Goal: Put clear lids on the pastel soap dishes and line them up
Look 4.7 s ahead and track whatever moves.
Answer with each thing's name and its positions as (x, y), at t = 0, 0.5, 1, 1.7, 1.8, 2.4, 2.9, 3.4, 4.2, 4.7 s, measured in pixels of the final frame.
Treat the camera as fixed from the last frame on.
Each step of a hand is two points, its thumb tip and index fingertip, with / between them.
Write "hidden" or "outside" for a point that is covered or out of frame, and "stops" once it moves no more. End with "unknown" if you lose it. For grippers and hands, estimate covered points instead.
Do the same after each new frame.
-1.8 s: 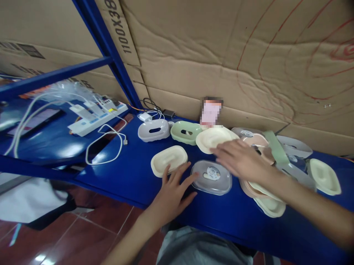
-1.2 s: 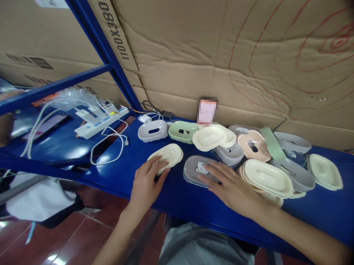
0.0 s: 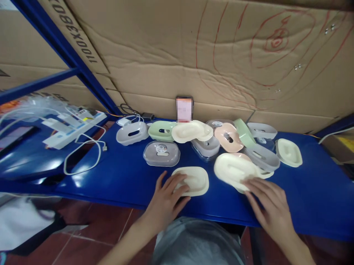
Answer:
cream soap dish base: (190, 181) (168, 174) stops
cream soap dish base: (238, 172) (206, 193) (205, 205) hidden hidden hidden hidden hidden hidden hidden
pink slotted soap dish: (226, 167) (234, 166) (211, 190) (204, 195) (204, 196) (205, 195) (204, 196) (203, 196) (204, 196) (315, 196)
clear lid with sticker: (217, 124) (217, 124) (217, 124) (217, 124) (217, 124) (217, 124) (216, 124) (203, 194) (203, 194) (321, 193)
left hand: (185, 194)/(188, 191) (195, 208)/(201, 202) (196, 209)/(195, 191) (187, 208)/(192, 192) (178, 198)/(185, 187) (195, 217)/(193, 205) (191, 212)/(192, 205) (190, 212)/(192, 194) (189, 211)/(191, 191) (184, 206)/(192, 197)
right hand: (247, 195)/(242, 186) (238, 189)/(234, 174) (218, 210)/(208, 203) (231, 201)/(224, 186) (238, 197)/(232, 183) (214, 168)/(207, 160) (225, 136)/(222, 124) (222, 213)/(212, 199) (220, 209)/(211, 195) (314, 211)/(338, 201)

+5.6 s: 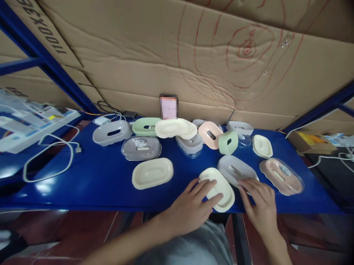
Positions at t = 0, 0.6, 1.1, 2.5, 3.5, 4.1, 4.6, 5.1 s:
cream soap dish base: (217, 189) (198, 187) hidden hidden hidden hidden hidden hidden
gray slotted soap dish: (238, 172) (211, 176) (197, 183) (195, 184) stops
clear lid with sticker: (190, 152) (190, 152) (190, 152) (190, 152) (191, 149) (197, 177) (196, 182) (197, 182)
green slotted soap dish: (228, 142) (228, 142) (228, 142) (235, 154) (240, 155) stops
left hand: (212, 208)/(221, 198) (193, 198)/(200, 184) (191, 199)/(195, 186) (187, 199)/(192, 192) (188, 202)/(193, 193) (187, 198)/(182, 172) (190, 202)/(189, 180) (189, 201)/(190, 179)
right hand: (242, 188)/(238, 181) (225, 195)/(217, 188) (221, 179)/(215, 170) (235, 162)/(231, 157) (191, 158)/(194, 148) (213, 192)/(206, 178) (208, 202)/(200, 189) (207, 203)/(202, 189)

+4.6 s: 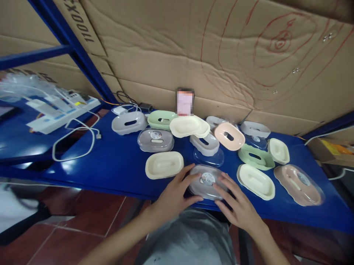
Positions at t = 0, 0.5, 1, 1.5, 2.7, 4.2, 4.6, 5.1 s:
gray slotted soap dish: (207, 183) (208, 183) (207, 186) (108, 175) (113, 163) stops
clear lid with sticker: (207, 179) (209, 179) (207, 183) (103, 171) (109, 159) stops
cream soap dish base: (256, 182) (256, 182) (256, 182) (249, 179) (206, 186) hidden hidden hidden
gray slotted soap dish: (205, 144) (205, 144) (205, 144) (205, 144) (212, 159) (204, 186) (205, 188) (205, 191)
clear lid with sticker: (209, 158) (209, 158) (209, 158) (209, 158) (209, 158) (209, 158) (209, 158) (218, 162)
pink slotted soap dish: (230, 136) (230, 136) (230, 136) (230, 136) (230, 136) (221, 160) (228, 165) (225, 146)
left hand: (200, 198)/(201, 175) (200, 196)/(202, 175) (195, 197)/(198, 180) (109, 188)/(89, 174) (193, 196)/(196, 191) (197, 200)/(201, 186) (197, 202)/(201, 192) (196, 204)/(201, 196)
right hand: (218, 200)/(212, 186) (218, 201)/(215, 187) (230, 198)/(230, 182) (245, 193)/(242, 183) (224, 177)/(218, 167) (237, 181)/(230, 173) (241, 185)/(233, 177) (225, 177)/(220, 163)

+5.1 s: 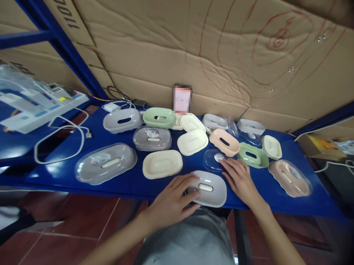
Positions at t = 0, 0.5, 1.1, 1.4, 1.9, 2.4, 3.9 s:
gray slotted soap dish: (206, 188) (204, 188) (205, 183) (204, 182) (240, 177) (307, 167) (304, 165)
clear lid with sticker: (217, 159) (208, 178) (206, 180) (206, 179) (244, 175) (310, 165) (306, 163)
pink slotted soap dish: (224, 142) (224, 142) (224, 142) (224, 142) (224, 142) (224, 142) (197, 174)
left hand: (197, 202)/(201, 194) (196, 199)/(199, 187) (197, 196)/(202, 178) (197, 195)/(202, 176) (195, 195)/(200, 179) (178, 178)/(182, 175) (191, 191)/(197, 179)
right hand: (224, 174)/(219, 160) (223, 192)/(217, 182) (208, 202)/(202, 192) (206, 199)/(204, 182) (243, 191)/(255, 180) (304, 169)/(317, 163) (206, 189)/(198, 178)

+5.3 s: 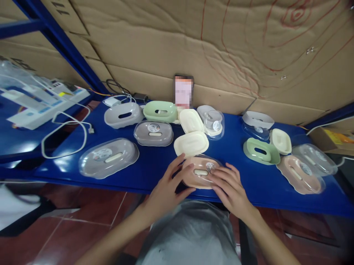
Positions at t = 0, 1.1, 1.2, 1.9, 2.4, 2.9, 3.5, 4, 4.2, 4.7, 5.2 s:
pink slotted soap dish: (201, 174) (204, 177) (214, 177) (239, 137) stops
clear lid with sticker: (206, 169) (207, 176) (218, 174) (241, 134) stops
cream soap dish base: (191, 144) (191, 144) (191, 144) (200, 175) (199, 175) (200, 178) hidden hidden hidden hidden hidden
gray slotted soap dish: (209, 118) (209, 118) (209, 118) (209, 118) (204, 114) (213, 121) (202, 175) (201, 177) (201, 179) (200, 179) (200, 176)
clear lid with sticker: (215, 125) (215, 125) (215, 125) (215, 125) (215, 125) (215, 125) (215, 125) (215, 125) (227, 122) (225, 153) (204, 173)
left hand: (191, 186)/(193, 166) (193, 190)/(195, 173) (193, 187)/(196, 167) (188, 184)/(191, 180) (187, 185)/(189, 183) (188, 187)/(193, 177) (188, 185)/(193, 179) (189, 188)/(194, 183) (189, 189)/(195, 185) (188, 188)/(193, 170) (189, 187)/(190, 171)
right hand: (214, 187)/(207, 178) (215, 193)/(203, 187) (221, 191)/(212, 181) (212, 142)/(210, 130) (205, 120)/(205, 117) (219, 136)/(219, 134) (204, 195)/(199, 184) (226, 149)/(229, 137) (222, 124)/(233, 121) (241, 161)/(239, 155) (214, 194)/(211, 182)

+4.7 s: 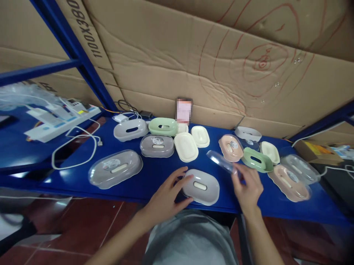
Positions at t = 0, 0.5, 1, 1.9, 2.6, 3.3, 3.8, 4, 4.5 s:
gray slotted soap dish: (200, 186) (200, 184) (200, 183) (201, 184) (216, 165) (214, 149) stops
clear lid with sticker: (221, 162) (204, 181) (202, 181) (203, 181) (218, 162) (216, 146) stops
cream soap dish base: (186, 146) (186, 146) (186, 146) (186, 146) (186, 146) (198, 171) (200, 174) (205, 182) (205, 186)
green slotted soap dish: (257, 160) (257, 160) (257, 160) (257, 160) (257, 160) (256, 160) (243, 175) (231, 175) (225, 176)
left hand: (189, 196)/(194, 178) (189, 195)/(191, 179) (189, 195)/(190, 182) (188, 193)/(190, 187) (196, 187)/(197, 167) (182, 188)/(198, 188) (192, 192)/(197, 181) (193, 199)/(200, 189) (190, 200)/(203, 183)
right hand: (235, 169)/(233, 163) (213, 202)/(210, 189) (214, 203)/(206, 192) (212, 202)/(206, 191) (215, 177)/(215, 166) (245, 171)/(247, 162) (244, 191)/(257, 177) (240, 192)/(251, 179) (232, 195)/(231, 187)

